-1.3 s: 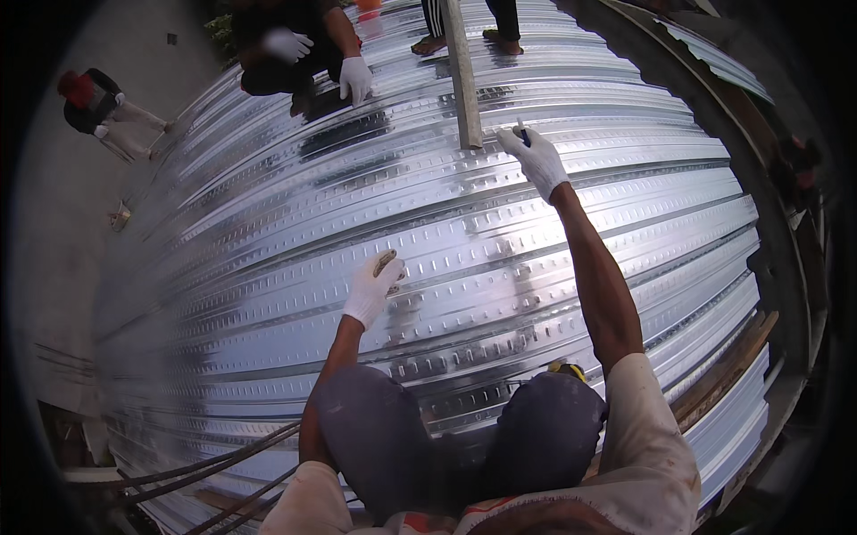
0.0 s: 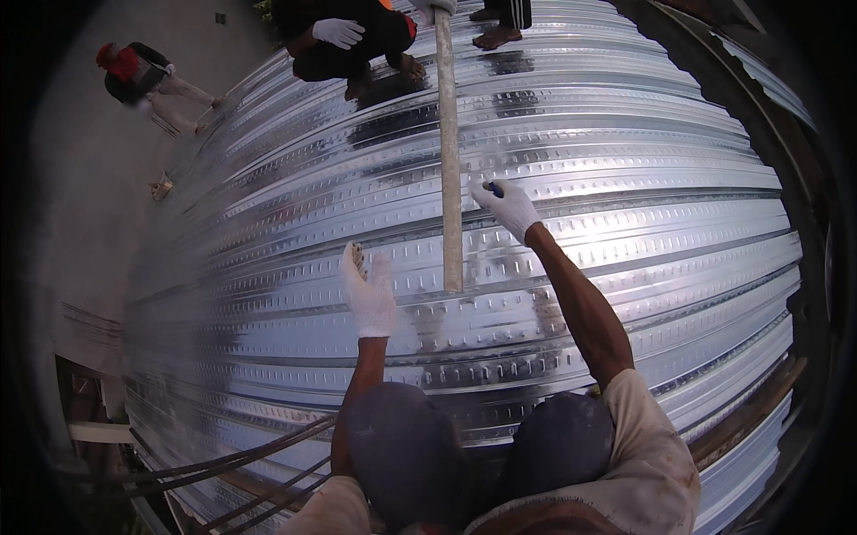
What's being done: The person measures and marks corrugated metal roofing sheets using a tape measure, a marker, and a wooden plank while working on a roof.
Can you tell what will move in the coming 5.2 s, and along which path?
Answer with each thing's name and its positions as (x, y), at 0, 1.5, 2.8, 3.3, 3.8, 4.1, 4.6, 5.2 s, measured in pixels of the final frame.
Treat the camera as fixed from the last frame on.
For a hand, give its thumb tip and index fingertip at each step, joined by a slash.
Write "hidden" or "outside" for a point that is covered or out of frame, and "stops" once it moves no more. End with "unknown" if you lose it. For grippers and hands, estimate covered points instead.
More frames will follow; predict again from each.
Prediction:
long wooden plank: (449, 140) (449, 293) (455, 253) (456, 247) (467, 233) (471, 233) (475, 297) (474, 290)
blue and white marker: (493, 189) (466, 340) (474, 356) (475, 354) (483, 353) (489, 353) (498, 351) (501, 353)
left hand: (380, 255)/(350, 244) (469, 401)/(449, 402) (456, 301)/(448, 295) (401, 196)/(378, 175) (478, 244)/(472, 251) (479, 242)/(475, 252) (471, 359)/(467, 358) (490, 386)/(488, 381)
right hand: (473, 194)/(484, 193) (450, 351)/(463, 324) (458, 363)/(464, 343) (458, 359)/(463, 343) (480, 360)/(479, 345) (485, 361)/(482, 345) (480, 365)/(486, 356) (482, 364)/(489, 354)

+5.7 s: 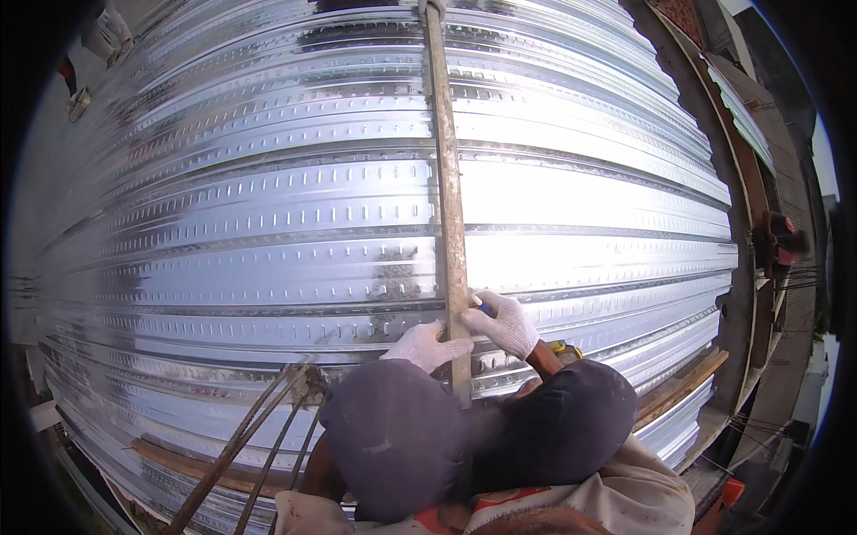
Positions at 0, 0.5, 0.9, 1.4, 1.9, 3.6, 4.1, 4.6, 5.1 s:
long wooden plank: (450, 187) (447, 171) (453, 170) (444, 173) (452, 211) (446, 163) (451, 164) (449, 164) (452, 171)
blue and white marker: (482, 305) (465, 228) (473, 230) (460, 233) (471, 228) stops
left hand: (467, 343)/(458, 335) (463, 339)/(448, 331) (471, 339)/(455, 333) (464, 334)/(438, 327) (472, 334)/(452, 327) (463, 333)/(445, 303) (466, 332)/(448, 302) stops
right hand: (463, 314)/(468, 300) (446, 234)/(456, 220) (452, 236)/(459, 230) (442, 238)/(456, 239) (445, 233)/(462, 230) (449, 238)/(455, 235) (450, 238)/(458, 234) stops

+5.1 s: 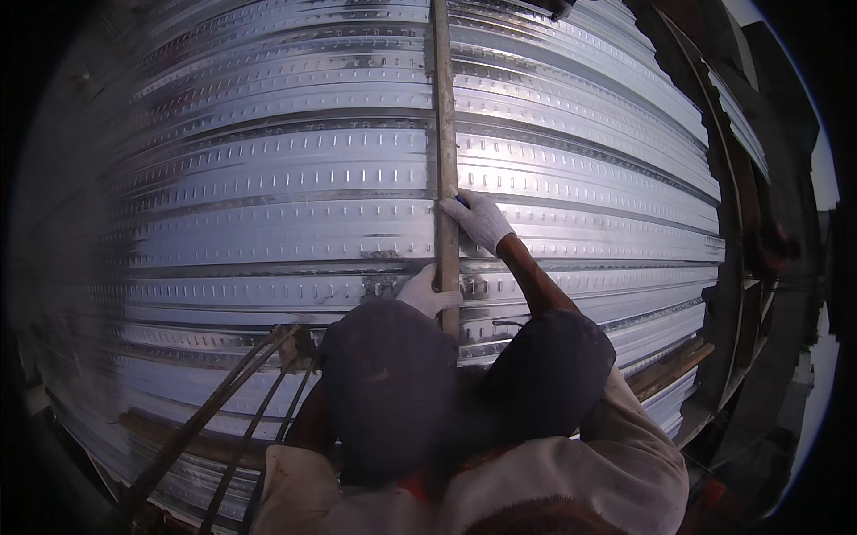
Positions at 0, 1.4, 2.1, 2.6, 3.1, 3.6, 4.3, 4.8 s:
long wooden plank: (446, 140) (448, 226) (449, 180) (451, 171) (451, 184) (450, 198) (449, 229) (451, 226)
blue and white marker: (461, 199) (438, 163) (447, 91) (438, 67) (436, 121) (433, 135) (437, 188) (459, 263)
left hand: (461, 296)/(445, 267) (461, 298)/(440, 300) (463, 297)/(441, 298) (462, 300)/(444, 296) (465, 298)/(447, 293) (464, 296)/(443, 294) (463, 295)/(443, 301) (464, 297)/(444, 310)
right hand: (446, 201)/(454, 201) (421, 179)/(429, 173) (443, 92)/(444, 86) (439, 67)/(438, 64) (438, 122)/(440, 118) (436, 141)/(440, 139) (438, 191)/(443, 189) (445, 267)/(447, 254)

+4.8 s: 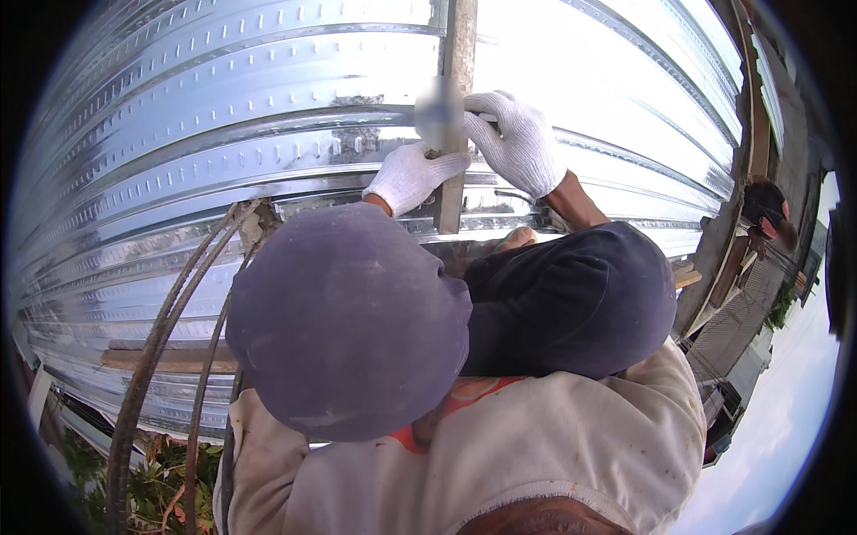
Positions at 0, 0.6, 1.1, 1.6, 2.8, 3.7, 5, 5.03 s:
long wooden plank: (459, 74) (450, 136) (455, 87) (457, 92) (453, 18) outside outside outside
blue and white marker: (471, 116) (443, 114) (437, 129) (441, 138) outside outside outside outside
left hand: (469, 159)/(441, 172) (464, 206)/(439, 214) (462, 207)/(437, 215) (462, 207)/(435, 216) (458, 206)/(433, 207) (454, 209)/(422, 203) (419, 61)/(382, 58) (422, 63)/(383, 57)
right hand: (454, 119)/(456, 104) (436, 110)/(437, 102) (426, 137)/(431, 134) (427, 147)/(428, 141) (513, 2)/outside outside outside outside

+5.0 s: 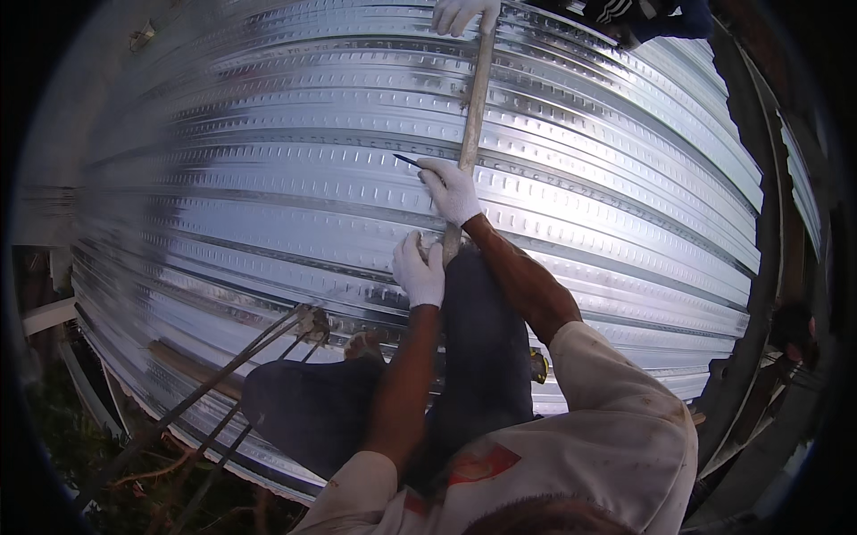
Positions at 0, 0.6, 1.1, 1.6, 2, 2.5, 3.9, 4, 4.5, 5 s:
long wooden plank: (471, 134) (481, 158) (476, 149) (473, 135) (476, 146) (481, 134) (466, 140) stops
blue and white marker: (410, 162) (459, 50) (482, 33) (506, 18) (526, 6) stops
left hand: (435, 246)/(413, 236) (458, 248)/(419, 232) (459, 250)/(422, 234) (453, 245)/(417, 231) (453, 243)/(420, 229) (451, 240)/(414, 226) (437, 239)/(406, 228) stops
right hand: (426, 174)/(422, 164) (489, 63)/(490, 59) (524, 26)/(527, 22) (537, 264)/(554, 241) (538, 264)/(557, 248) stops

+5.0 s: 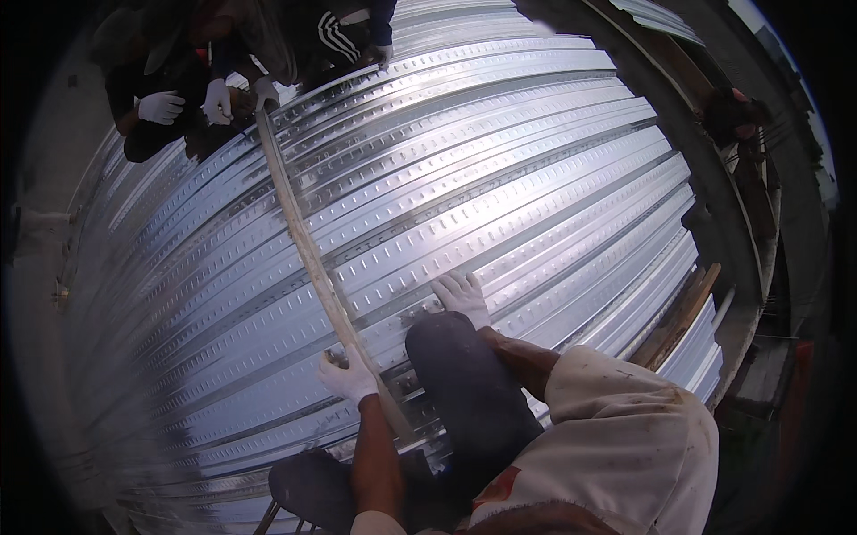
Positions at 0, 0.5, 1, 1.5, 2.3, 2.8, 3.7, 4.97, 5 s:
long wooden plank: (312, 261) (300, 267) (295, 248) (289, 238) (332, 292) (321, 265) (320, 298) (171, 286) (171, 286)
yellow and black tape measure: (514, 375) (514, 375) (514, 375) (514, 375) (514, 375) (514, 375) (514, 375) outside outside
left hand: (349, 346)/(324, 353) (337, 347)/(316, 354) (343, 338)/(320, 346) (344, 335)/(320, 342) (349, 346)/(323, 352) (355, 341)/(328, 347) (346, 343)/(321, 351) outside outside
right hand: (430, 306)/(436, 283) (428, 309)/(430, 287) (430, 302)/(425, 282) (434, 300)/(427, 284) (432, 308)/(436, 285) (426, 224)/(435, 205) (325, 201)/(337, 191) outside outside

